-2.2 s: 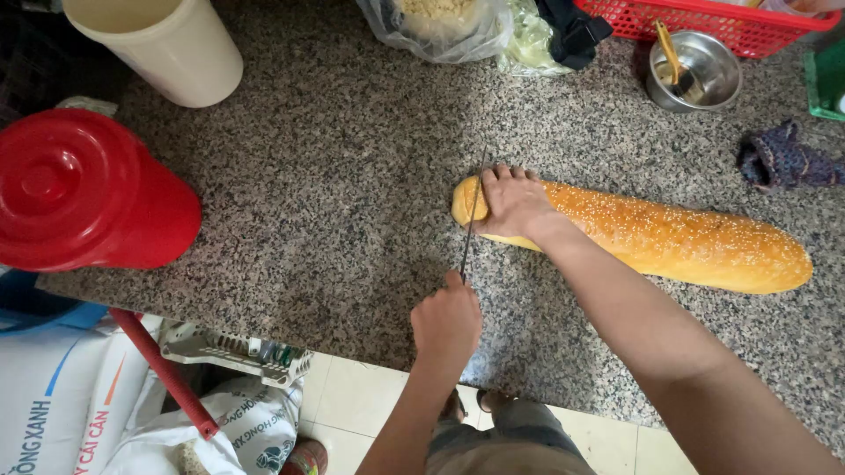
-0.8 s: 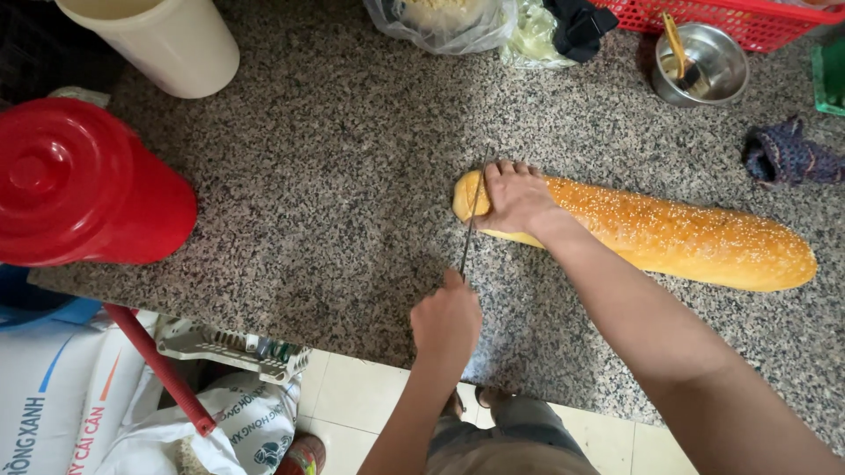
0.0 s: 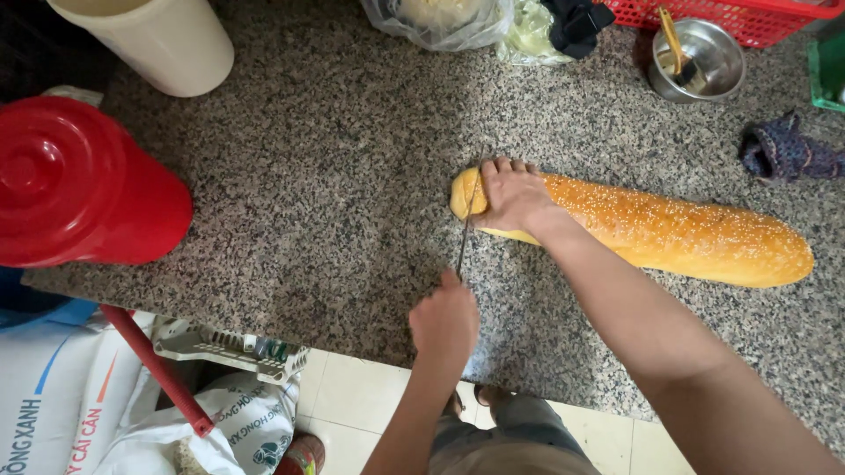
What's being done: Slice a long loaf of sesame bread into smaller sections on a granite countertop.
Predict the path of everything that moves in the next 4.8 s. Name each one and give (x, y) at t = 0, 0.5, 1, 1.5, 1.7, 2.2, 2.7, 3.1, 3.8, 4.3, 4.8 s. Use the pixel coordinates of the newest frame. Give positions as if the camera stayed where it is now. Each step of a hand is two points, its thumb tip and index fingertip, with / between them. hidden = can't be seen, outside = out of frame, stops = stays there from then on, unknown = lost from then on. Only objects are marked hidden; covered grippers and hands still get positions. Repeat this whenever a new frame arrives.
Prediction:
long bread knife with black handle: (465, 231) (461, 248) (460, 251) (460, 238) (457, 257) (454, 263) (458, 258) (457, 268) (369, 315) (432, 259) (622, 256)
long sesame bread loaf: (639, 230) (641, 228) (642, 226) (639, 226) (642, 227) (644, 225) (644, 226) (646, 228) (666, 244) stops
bread end slice: (461, 194) (461, 194) (461, 194) (461, 194) (461, 194) (461, 194) (461, 194) (461, 194) (427, 205) (600, 189) outside
left hand: (465, 293)/(445, 279) (460, 315)/(440, 298) (463, 309)/(439, 291) (466, 283)/(444, 269) (458, 310)/(441, 294) (456, 316)/(443, 321) (453, 314)/(445, 308) (457, 326)/(445, 329) (381, 376)/(374, 376) (431, 330)/(424, 347) (588, 331)/(573, 323)
right hand: (468, 223)/(487, 166) (471, 226)/(487, 164) (473, 225)/(486, 164) (471, 226)/(485, 166) (472, 225)/(487, 165) (474, 229)/(486, 169) (475, 232)/(487, 165) (477, 231)/(486, 171) (441, 201)/(443, 181) (608, 206)/(591, 210) outside

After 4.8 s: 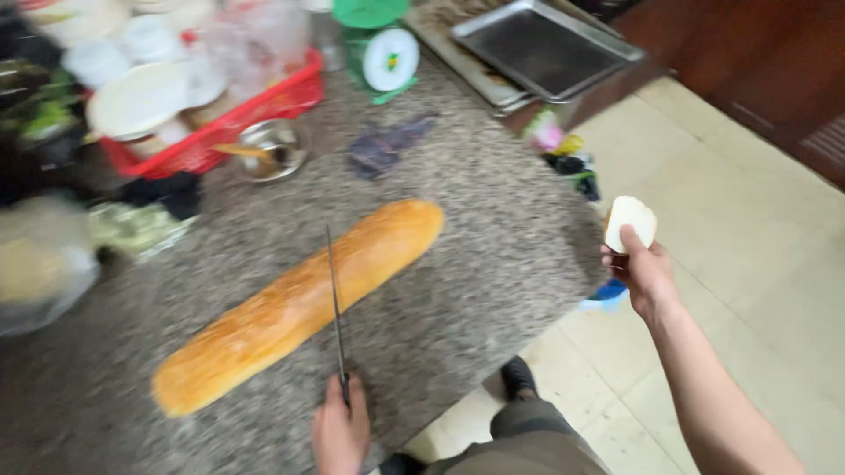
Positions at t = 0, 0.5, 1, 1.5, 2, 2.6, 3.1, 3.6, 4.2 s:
long bread knife with black handle: (335, 310) (389, 267) (389, 269) (416, 272) stops
bread end slice: (630, 224) (607, 237) hidden hidden hidden hidden hidden hidden hidden
left hand: (355, 387)/(351, 386) (415, 341)/(406, 347) (420, 338)/(406, 342) (441, 310)/(435, 320) (458, 289)/(450, 302) (459, 288)/(451, 301) (458, 290)/(452, 302) (464, 295)/(453, 305) (462, 297)/(449, 306)
right hand: (629, 229)/(619, 236) (650, 223)/(668, 237) (621, 188)/(628, 179) (427, 259)/(406, 226) (411, 258)/(392, 230) stops

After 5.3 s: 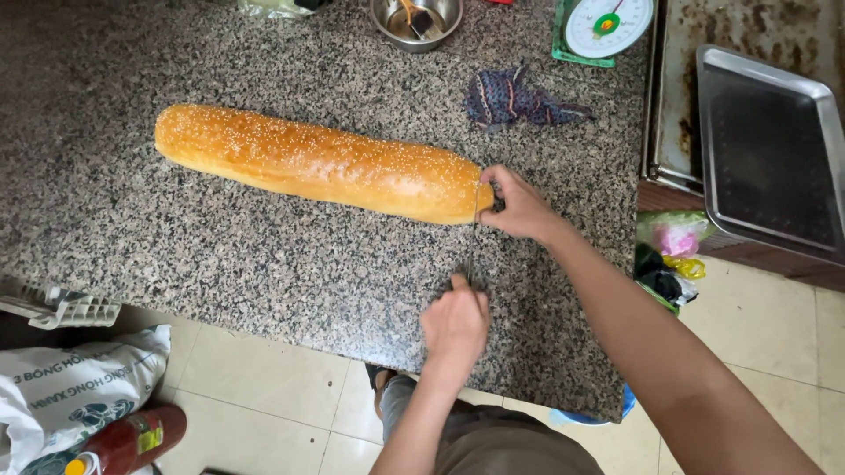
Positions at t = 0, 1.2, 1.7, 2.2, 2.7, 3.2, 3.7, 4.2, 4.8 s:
long bread knife with black handle: (473, 237) (469, 240) (468, 259) (466, 256) (466, 249) (446, 303) (467, 294) (486, 278) (326, 159)
small bread end slice: (485, 197) (483, 195) (486, 196) (487, 196) (488, 195) (494, 204) (686, 329) (620, 375) hidden
left hand: (480, 294)/(464, 289) (474, 302)/(456, 296) (466, 324)/(449, 325) (466, 318)/(452, 314) (470, 316)/(454, 309) (431, 373)/(416, 353) (458, 330)/(442, 317) (471, 313)/(457, 301) (302, 257)/(299, 249)
right hand: (483, 218)/(482, 182) (479, 217)/(481, 181) (486, 220)/(482, 181) (485, 219)/(483, 182) (471, 216)/(488, 183) (497, 218)/(513, 187) (688, 337)/(715, 326) (694, 387)/(713, 396) (503, 214)/(493, 204)

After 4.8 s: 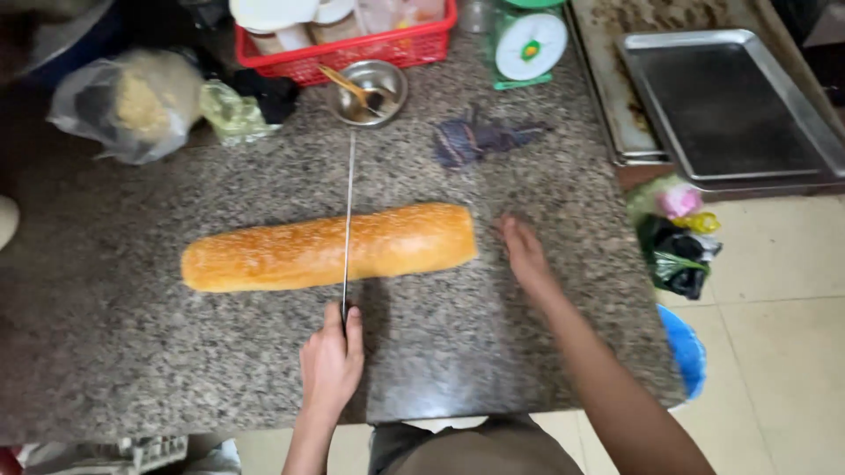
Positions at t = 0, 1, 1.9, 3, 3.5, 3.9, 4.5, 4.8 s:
long bread knife with black handle: (349, 227) (281, 252) (295, 254) (291, 269) (437, 247) (428, 251) (420, 260) (379, 277)
left hand: (353, 317)/(347, 312) (212, 271)/(215, 261) (230, 269)/(235, 258) (183, 282)/(191, 268) (359, 267)/(361, 251) (354, 269)/(356, 255) (358, 306)/(351, 298) (367, 312)/(362, 311)
right hand: (512, 225)/(500, 219) (355, 249)/(347, 255) (360, 247)/(356, 259) (384, 258)/(372, 270) (515, 241)/(503, 250) (507, 243)/(497, 253) (487, 226)/(477, 245) (393, 245)/(411, 205)

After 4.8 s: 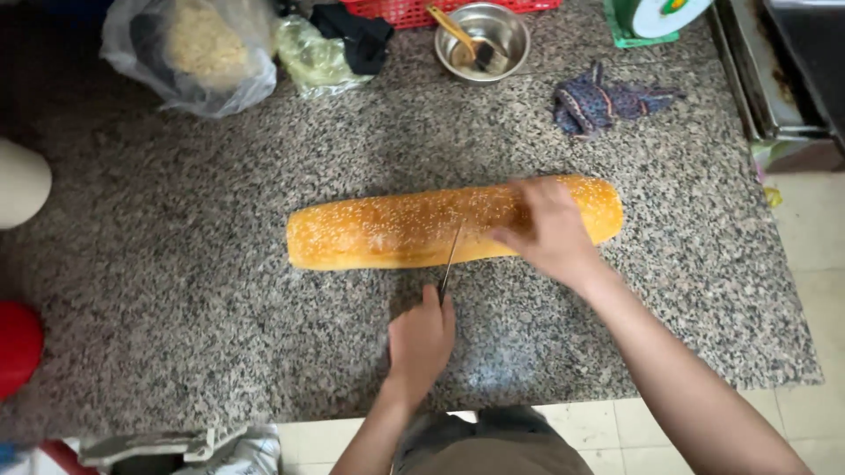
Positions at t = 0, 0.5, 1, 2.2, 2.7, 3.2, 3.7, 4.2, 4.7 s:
long bread knife with black handle: (450, 261) (450, 217) (446, 221) (445, 223) (447, 231) (446, 237) (448, 266) (446, 277) (447, 268)
left hand: (443, 300)/(429, 296) (461, 299)/(442, 291) (459, 299)/(440, 290) (463, 308)/(441, 296) (466, 306)/(441, 295) (468, 307)/(441, 296) (473, 330)/(443, 318) (470, 338)/(444, 328) (469, 315)/(440, 305)
right hand: (491, 231)/(508, 185) (443, 270)/(449, 187) (451, 268)/(445, 184) (448, 269)/(446, 184) (440, 270)/(447, 182) (440, 270)/(448, 182) (440, 267)/(444, 182) stops

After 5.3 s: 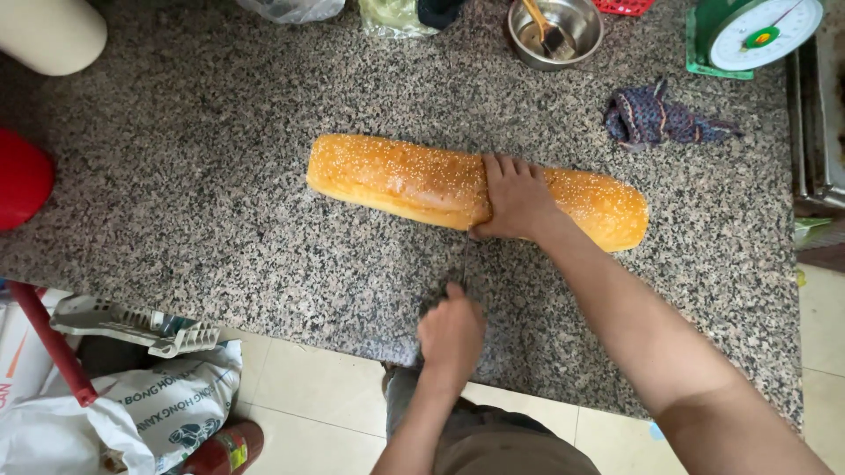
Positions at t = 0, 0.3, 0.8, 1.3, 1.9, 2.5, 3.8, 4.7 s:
long bread knife with black handle: (466, 251) (468, 240) (462, 249) (465, 258) (465, 252) (456, 285) (403, 238) (351, 211)
long sesame bread loaf: (477, 191) (476, 191) (476, 189) (478, 189) (478, 192) (477, 190) (481, 189) (608, 210)
left hand: (474, 311)/(449, 293) (480, 281)/(453, 273) (468, 307)/(448, 297) (470, 320)/(452, 314) (463, 300)/(451, 306) (457, 352)/(440, 348) (401, 332)/(392, 330) (339, 287)/(330, 287)
right hand: (467, 235)/(486, 154) (468, 235)/(487, 156) (467, 234)/(486, 153) (466, 233)/(487, 154) (472, 237)/(490, 149) (471, 235)/(489, 149) (610, 211)/(583, 214) (578, 213)/(577, 206)

